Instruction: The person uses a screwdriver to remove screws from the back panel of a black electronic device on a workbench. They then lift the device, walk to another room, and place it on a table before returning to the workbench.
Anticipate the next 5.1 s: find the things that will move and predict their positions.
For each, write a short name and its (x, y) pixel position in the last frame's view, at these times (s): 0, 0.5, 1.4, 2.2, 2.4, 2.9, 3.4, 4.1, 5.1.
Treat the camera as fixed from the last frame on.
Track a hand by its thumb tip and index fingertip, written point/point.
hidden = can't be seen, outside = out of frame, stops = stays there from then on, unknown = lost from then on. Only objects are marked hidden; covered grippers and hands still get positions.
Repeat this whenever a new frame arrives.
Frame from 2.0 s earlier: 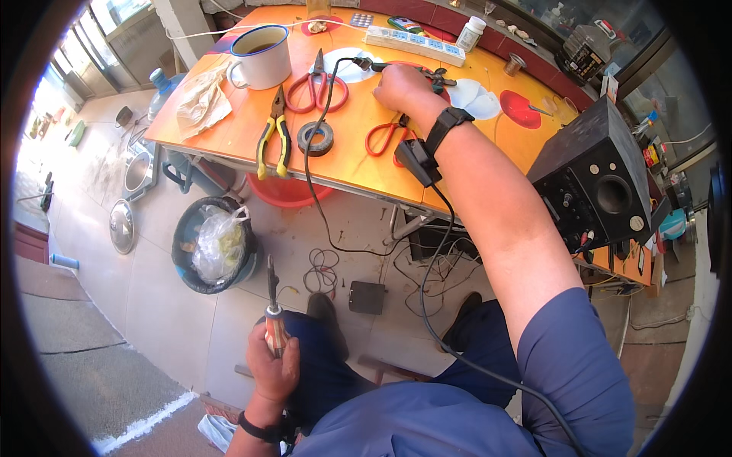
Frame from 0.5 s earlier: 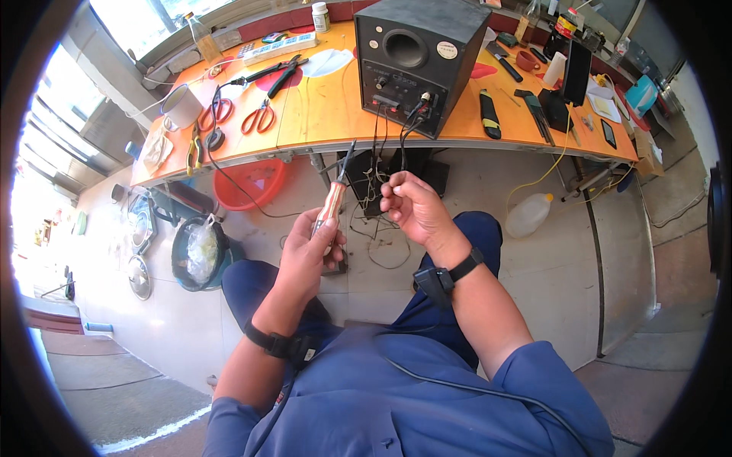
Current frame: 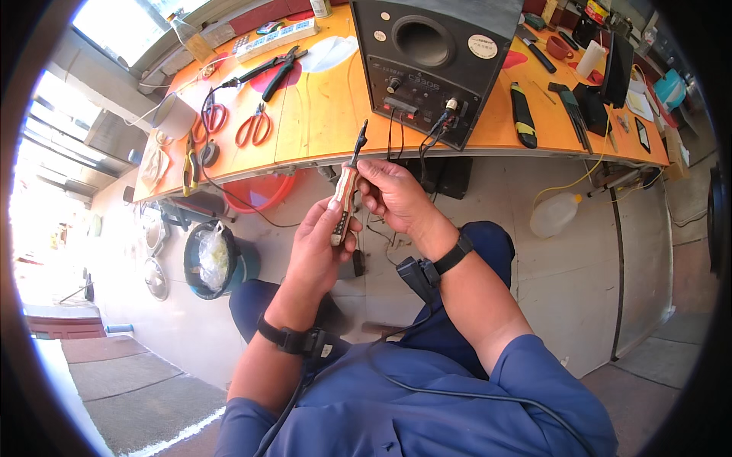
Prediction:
screwdriver with red-and-white striped handle: (347, 186) (347, 177) (346, 175) (343, 175) (338, 172) (336, 172) (334, 171) (338, 172) (343, 173)
left hand: (333, 202)/(345, 200) (329, 190)/(349, 187) (327, 186)/(349, 189) (332, 191)/(337, 188) (336, 189)/(322, 169) (334, 192)/(315, 178) (333, 193)/(318, 178) (329, 194)/(327, 188) (326, 192)/(332, 185)
right hand: (363, 161)/(348, 171) (365, 150)/(357, 166) (362, 150)/(357, 170) (352, 154)/(347, 172) (349, 153)/(346, 171) (346, 154)/(337, 170) (348, 153)/(342, 170) stops

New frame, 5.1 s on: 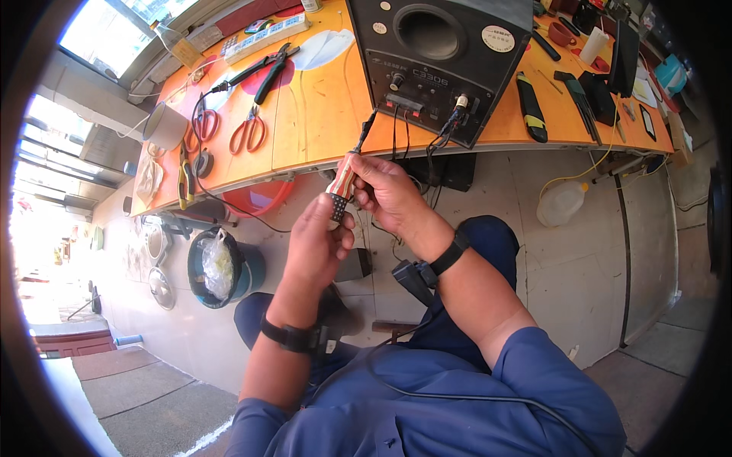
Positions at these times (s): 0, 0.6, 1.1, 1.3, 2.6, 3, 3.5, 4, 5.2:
left hand: (329, 198)/(334, 190) (340, 200)/(335, 187) (340, 197)/(324, 176) (344, 208)/(336, 192) (320, 188)/(344, 185) (326, 186)/(348, 180) (340, 186)/(355, 174) (341, 178)/(353, 165) (348, 183)/(330, 158)
right hand: (354, 153)/(345, 169) (354, 154)/(350, 173) (354, 155)/(348, 173) (354, 154)/(350, 175) (368, 163)/(360, 177) outside outside outside outside

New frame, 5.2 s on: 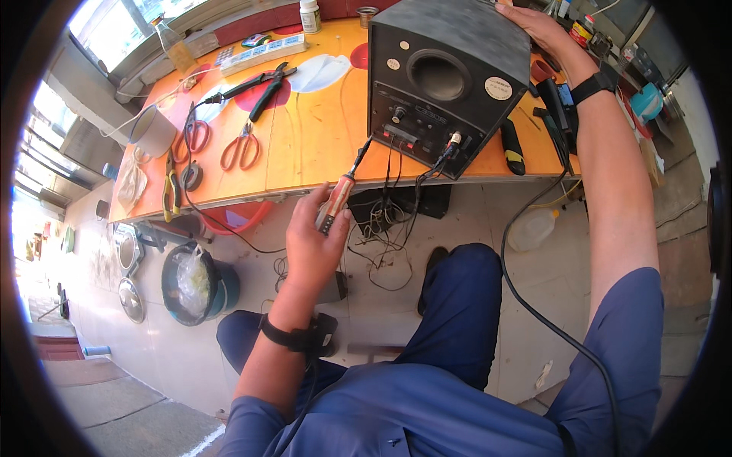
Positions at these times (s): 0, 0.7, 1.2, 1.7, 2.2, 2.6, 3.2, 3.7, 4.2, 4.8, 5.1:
screwdriver with red-and-white striped handle: (341, 194) (345, 194) (335, 192) (342, 196) (344, 197) (344, 192) (317, 270) (373, 308) (380, 312) (381, 296) (403, 250)
left hand: (340, 208)/(322, 183) (349, 208)/(340, 188) (312, 201)/(321, 191) (328, 206)/(342, 190) (347, 217)/(339, 192) (348, 218)/(336, 186) (320, 295)/(310, 266) (370, 335)/(363, 299) (378, 337)/(372, 301) (375, 317)/(375, 286) (395, 261)/(399, 241)
right hand: (501, 8)/(493, 12) (501, 7)/(492, 14) (499, 6)/(490, 12) outside/(510, 5) outside/(503, 6) outside/(512, 9) (580, 121)/(570, 106) (463, 236)/(452, 238) (455, 233)/(445, 225) (457, 221)/(452, 217) (461, 187)/(451, 184)

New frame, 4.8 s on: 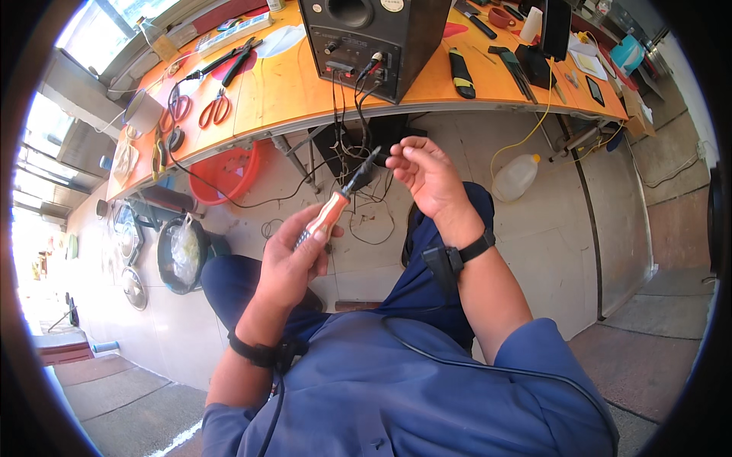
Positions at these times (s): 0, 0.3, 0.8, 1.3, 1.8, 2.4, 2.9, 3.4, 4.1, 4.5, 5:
screwdriver with red-and-white striped handle: (331, 213) (351, 169) (358, 160) (357, 163) (357, 165) (359, 163) (363, 160) (361, 157) (363, 159) (365, 160) (361, 154)
left hand: (322, 230)/(327, 207) (339, 175)/(349, 164) (344, 167)/(355, 157) (331, 168)/(358, 161) (329, 173)/(358, 171) (336, 171)/(360, 165) (370, 185)/(353, 152) (349, 162)/(364, 155) (351, 163)/(364, 159) (364, 178)/(354, 153) (361, 173)/(355, 144)
right hand: (409, 146)/(404, 142) (411, 116)/(401, 115) (393, 109)/(383, 111) (392, 106)/(383, 109) (468, 53)/(461, 57) outside outside stops

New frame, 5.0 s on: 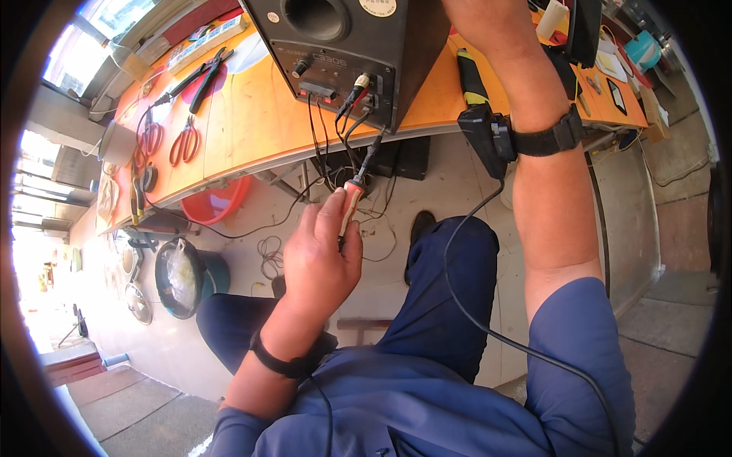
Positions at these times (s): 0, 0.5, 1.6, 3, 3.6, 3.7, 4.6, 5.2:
screwdriver with red-and-white striped handle: (350, 201) (347, 199) (352, 203) (313, 275) (280, 268) (281, 266) (309, 264) (333, 279)
left hand: (351, 224)/(341, 191) (341, 215)/(334, 189) (345, 213)/(353, 200) (317, 293)/(310, 267) (286, 295)/(272, 259) (285, 294)/(274, 258) (304, 293)/(307, 256) (327, 307)/(328, 268)

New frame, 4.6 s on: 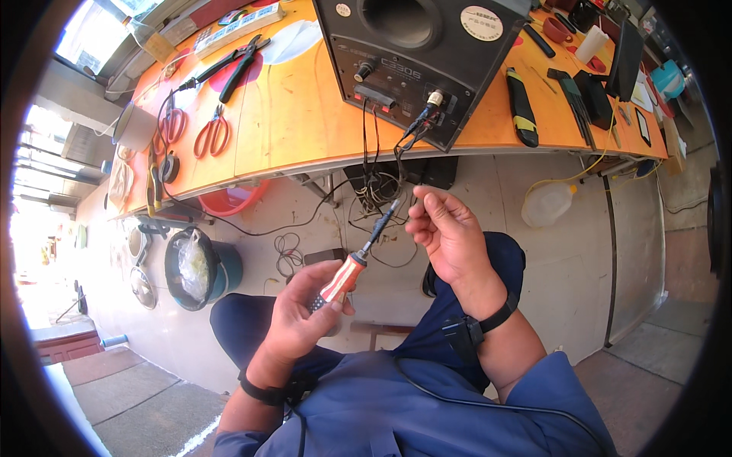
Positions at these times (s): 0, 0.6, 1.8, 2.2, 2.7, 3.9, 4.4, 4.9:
screwdriver with red-and-white striped handle: (345, 275) (371, 294) (374, 283) (373, 279) (381, 246) (385, 213) (385, 215) (389, 221)
left hand: (339, 305)/(343, 267) (364, 322)/(366, 281) (351, 304)/(375, 274) (348, 300)/(373, 268) (360, 275)/(377, 236) (384, 245)/(369, 201) (383, 257)/(362, 225) (380, 265)/(375, 231)
right hand: (433, 197)/(416, 192) (445, 189)/(428, 177) (443, 180)/(428, 167) (441, 180)/(426, 161) (449, 138)/(424, 136) (440, 136)/(414, 127) (440, 141)/(415, 132) (437, 144)/(409, 139)

